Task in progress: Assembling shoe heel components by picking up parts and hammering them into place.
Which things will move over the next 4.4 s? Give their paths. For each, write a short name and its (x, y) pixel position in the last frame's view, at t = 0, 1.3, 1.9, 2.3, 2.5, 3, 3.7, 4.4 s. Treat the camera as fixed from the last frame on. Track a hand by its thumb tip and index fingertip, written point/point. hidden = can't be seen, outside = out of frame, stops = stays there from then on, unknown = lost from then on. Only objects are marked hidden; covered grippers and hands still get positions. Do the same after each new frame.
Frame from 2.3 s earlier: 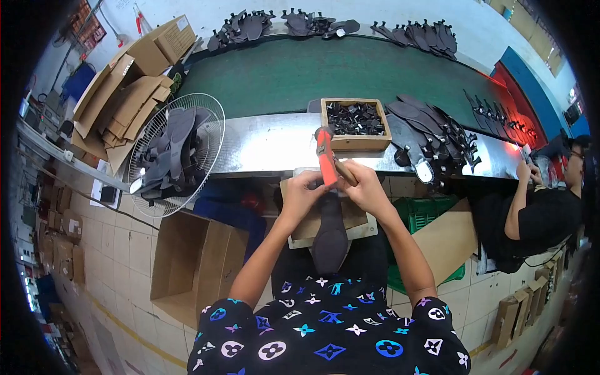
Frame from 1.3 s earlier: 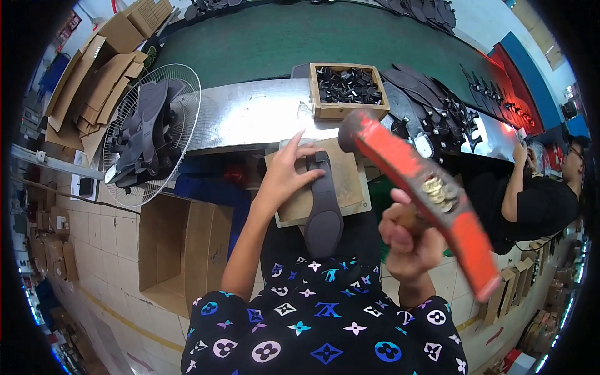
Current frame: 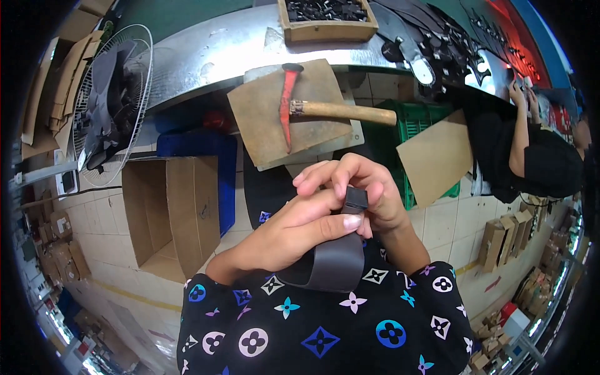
red-headed hammer with wooden handle: (314, 109) (314, 109) (314, 109) (314, 109) (314, 109) (314, 109) (314, 109) (341, 129)
dark gray heeled shoe sole: (337, 258) (344, 256) (335, 287) (342, 275) (346, 269) (300, 215) (410, 1) (417, 11)
small black heel tip: (356, 198) hidden (362, 234) (359, 220) hidden hidden hidden hidden
left hand: (355, 221)/(366, 228) (349, 216)/(361, 199) (359, 255)/(373, 265) (356, 240)/(366, 247) (354, 232)/(370, 220) (301, 167)/(311, 163) (126, 113)/(99, 102) (261, 94)/(250, 74)
right hand: (390, 186)/(336, 194) (342, 207)/(324, 203) (371, 258)/(337, 232) (366, 240)/(334, 215) (351, 224)/(329, 217) (302, 170)/(283, 147) (447, 4)/(448, 9) (342, 145)/(359, 135)

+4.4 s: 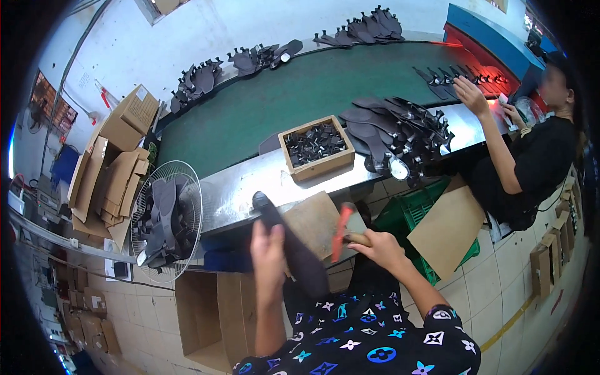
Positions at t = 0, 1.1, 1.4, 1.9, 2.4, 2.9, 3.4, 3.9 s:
red-headed hammer with wooden handle: (349, 237) (410, 222) (406, 193) (350, 206) (314, 183) (305, 191) (300, 201) (320, 202)
dark gray heeled shoe sole: (292, 246) (315, 257) stops
small black heel tip: hidden hidden (343, 218) (327, 231) (305, 204) (303, 207) stops
left hand: (282, 226)/(273, 211) (328, 149)/(326, 150) (340, 227)/(344, 221) (319, 232)/(306, 218) (310, 213)/(302, 203) (309, 215)/(303, 203) (307, 213)/(302, 208) (309, 220)/(303, 202)
right hand: (352, 249)/(365, 237) (391, 232)/(388, 232) (365, 223)/(361, 207) (334, 233)/(334, 224) (313, 204)/(312, 197) (312, 209)/(309, 200) (313, 213)/(312, 205) (328, 232)/(327, 215)

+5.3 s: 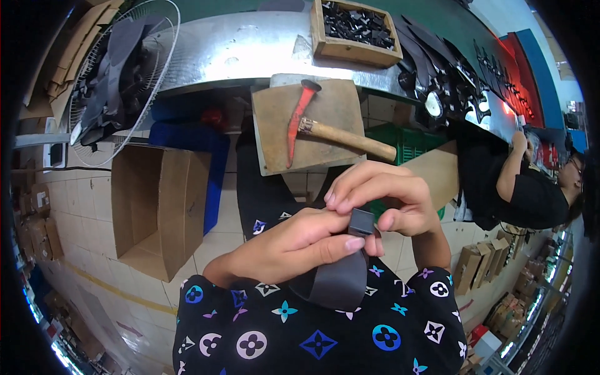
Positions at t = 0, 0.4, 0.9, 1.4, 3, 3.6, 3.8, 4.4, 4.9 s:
red-headed hammer with wooden handle: (321, 130) (321, 130) (321, 130) (321, 130) (404, 195) (430, 177) (452, 151) (419, 90) (371, 62)
dark gray heeled shoe sole: (341, 274) (347, 252) (406, 174) (430, 157) stops
dark gray heeled shoe sole: hidden hidden hidden hidden (347, 145) (346, 160) (346, 160) (346, 160) (315, 149)
small black heel tip: hidden hidden hidden hidden hidden hidden (369, 13) (374, 103) (327, 83)
left hand: (357, 239)/(376, 248) (363, 222)/(375, 205) (377, 183)/(373, 146) (386, 183)/(390, 156) (291, 106)/(275, 85) (332, 18)/(342, 8) (369, 20)/(371, 7) (367, 110)/(358, 83) (315, 86)/(302, 63)
right hand: (383, 231)/(343, 206) (370, 206)/(348, 197) (462, 186)/(464, 176) (484, 97)/(481, 108) (390, 202)/(394, 213) (418, 179)/(413, 177) (431, 156)/(430, 146) (380, 116)/(380, 101) (342, 98)/(341, 83)

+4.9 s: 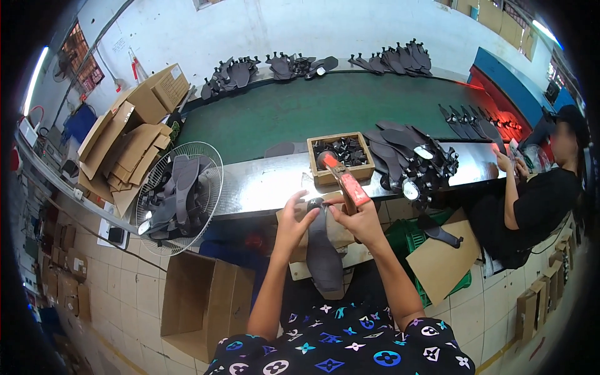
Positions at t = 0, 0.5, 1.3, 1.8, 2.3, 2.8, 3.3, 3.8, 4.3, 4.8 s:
red-headed hammer with wooden handle: (345, 181) (319, 181) (314, 194) (312, 196) (333, 203) (433, 193) (335, 197) (334, 225) stops
dark gray heeled shoe sole: (322, 249) (336, 249) (336, 251) (337, 252) (335, 250) (336, 249) (344, 300) (348, 327) (349, 328) (423, 140)
small black heel tip: (322, 203) (319, 203) hidden hidden hidden (320, 208) (341, 252) (354, 285) (359, 281) hidden
left hand: (315, 208)/(306, 193) (320, 212)/(316, 202) (320, 213)/(317, 203) (321, 212)/(318, 204) (319, 214)/(319, 200) (326, 224)/(300, 185) (340, 264)/(340, 266) (354, 297)/(365, 300) (358, 298)/(373, 304) (181, 213)/(169, 206)
right hand: (331, 212)/(329, 202) (325, 203)/(324, 198) (327, 207)/(325, 198) (326, 208)/(325, 196) (348, 230)/(346, 208) (377, 234)/(378, 208) (354, 216)/(349, 195) (371, 275)/(336, 278) (374, 270)/(342, 284) (428, 153)/(435, 145)

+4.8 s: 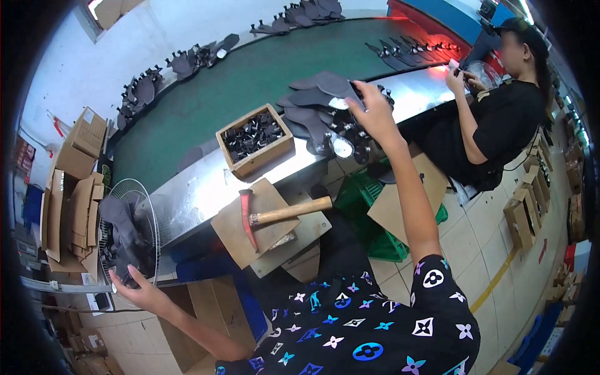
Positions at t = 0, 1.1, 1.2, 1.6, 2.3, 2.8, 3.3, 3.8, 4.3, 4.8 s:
red-headed hammer with wooden handle: (267, 217) (322, 213) (327, 214) hidden hidden hidden hidden hidden hidden hidden
dark gray heeled shoe sole: (123, 239) (263, 246) (259, 249) (253, 238) (252, 243) hidden hidden hidden hidden hidden
left hand: (125, 269)/(115, 267) (246, 202)/(220, 188) (241, 191)/(220, 177) (229, 198)/(221, 185) (253, 215)/(234, 196) (244, 220)/(220, 212) (252, 206)/(237, 194) (248, 190)/(233, 177) (237, 166)/(220, 151) (237, 135)/(220, 118)
right hand: (343, 102)/(351, 89) (337, 222)/(328, 231) (342, 206)/(320, 214) (341, 206)/(335, 204) (317, 207)/(314, 208) (290, 207)/(286, 210) (291, 209)/(287, 211) (276, 209)/(273, 211) (249, 179)/(245, 181) (232, 150)/(228, 152)

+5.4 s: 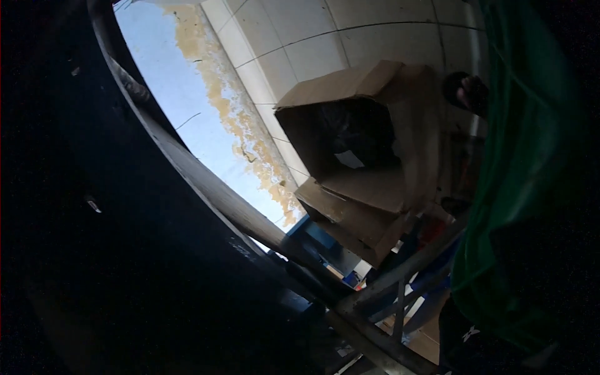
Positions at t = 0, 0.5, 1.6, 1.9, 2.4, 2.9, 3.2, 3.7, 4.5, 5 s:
red-headed hammer with wooden handle: hidden hidden hidden hidden (495, 257) outside outside outside hidden hidden
dark gray heeled shoe sole: hidden hidden (391, 370) (384, 374) (371, 371) (371, 371) (371, 371) (371, 371) outside outside
left hand: (287, 343)/(271, 337) (314, 351)/(300, 342) (368, 355)/(354, 347) (366, 363)/(352, 354) outside (520, 313)/(526, 306) (530, 316)/(535, 307) outside (345, 352)/(331, 340) (309, 319)/(307, 314)
right hand: (361, 213)/(363, 210) (422, 237)/(425, 233) (489, 150)/(488, 138) (484, 152)/(479, 143) (521, 286)/(522, 269) outside outside outside outside outside

